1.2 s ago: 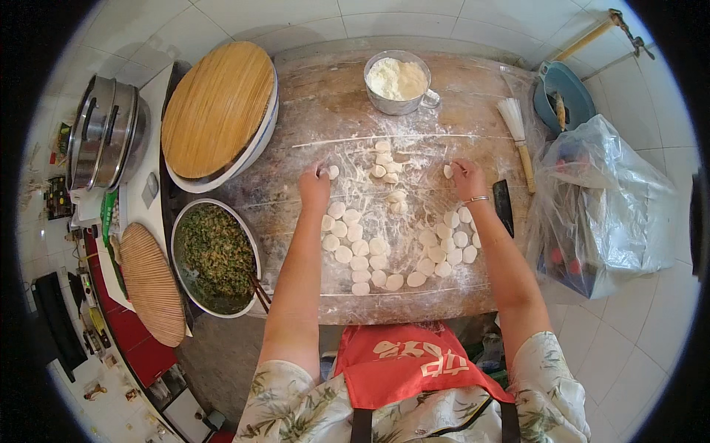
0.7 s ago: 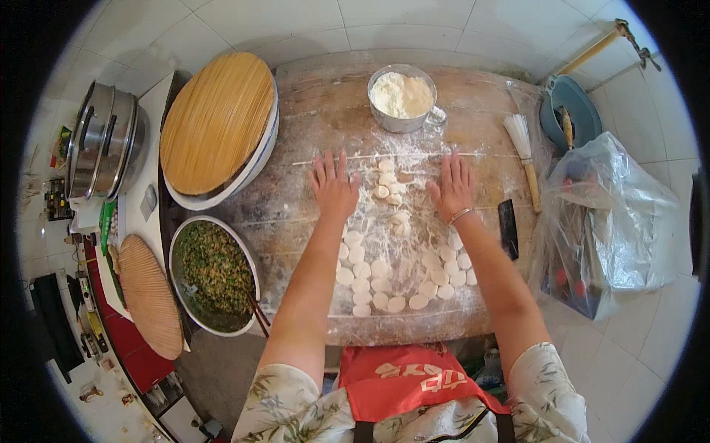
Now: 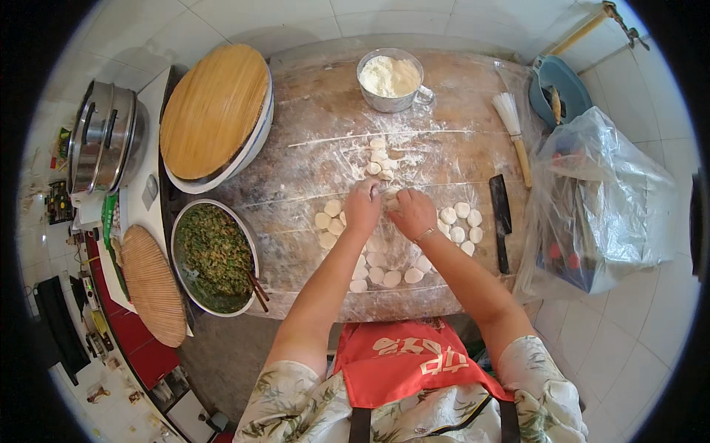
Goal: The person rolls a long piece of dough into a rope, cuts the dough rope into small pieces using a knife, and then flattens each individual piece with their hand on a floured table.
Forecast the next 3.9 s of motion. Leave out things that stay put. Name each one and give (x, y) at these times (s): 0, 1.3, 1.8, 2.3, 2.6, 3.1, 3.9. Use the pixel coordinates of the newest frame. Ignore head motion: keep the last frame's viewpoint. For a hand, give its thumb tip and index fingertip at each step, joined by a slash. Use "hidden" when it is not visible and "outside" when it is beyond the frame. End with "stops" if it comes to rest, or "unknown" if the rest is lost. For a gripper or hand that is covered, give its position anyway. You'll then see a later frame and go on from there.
small dough piece: hidden (334, 169) hidden hidden hidden (343, 197) (343, 197)
small dough piece: hidden (438, 168) hidden hidden hidden (410, 201) (410, 201)
small dough piece: (374, 168) (374, 168) (374, 168) (374, 168) (366, 169) (340, 164) hidden
small dough piece: (386, 174) (386, 174) (386, 174) (386, 174) (399, 175) (430, 172) hidden
left hand: (376, 193)/(375, 185) (338, 180)/(328, 165) (357, 154)/(340, 132) (367, 189)/(362, 173) (366, 179)/(360, 165) (344, 166)/(333, 156) (344, 165)/(344, 151)
right hand: (395, 212)/(402, 201) (442, 178)/(441, 163) (419, 165)/(435, 139) (398, 198)/(401, 185) (405, 181)/(408, 174) (435, 172)/(438, 164) (418, 174)/(424, 153)

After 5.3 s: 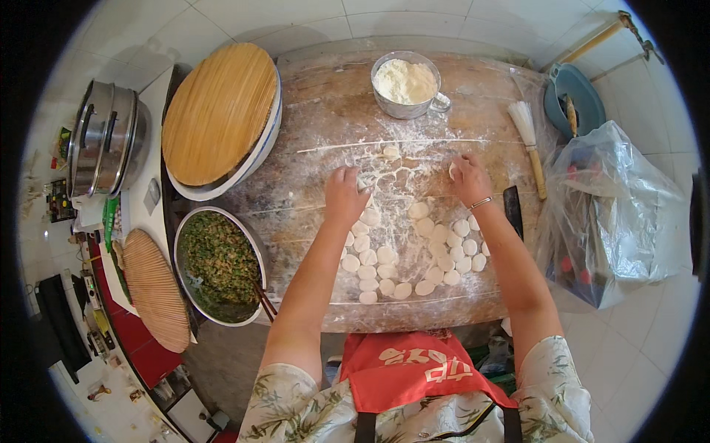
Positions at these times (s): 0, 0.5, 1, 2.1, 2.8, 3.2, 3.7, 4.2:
small dough piece: (392, 152) (392, 152) (392, 152) (392, 152) (393, 183) (396, 184) stops
small dough piece: hidden (349, 169) (346, 172) hidden (359, 181) (359, 181) (366, 179) (387, 172)
small dough piece: (453, 171) (452, 171) (436, 211) stops
left hand: (367, 189)/(356, 170) (354, 177)/(345, 163) (348, 170)/(338, 157) (377, 186)/(375, 165) (384, 202)/(391, 187) (426, 173)/(420, 145) (377, 200)/(361, 177) (396, 302)/(394, 265)
right hand: (453, 172)/(453, 158) (448, 177)/(454, 163) (472, 156)/(476, 149) (432, 212)/(433, 192) (455, 204)/(456, 193) (473, 199)/(474, 187) (463, 256)/(486, 238) (428, 292)/(424, 261)

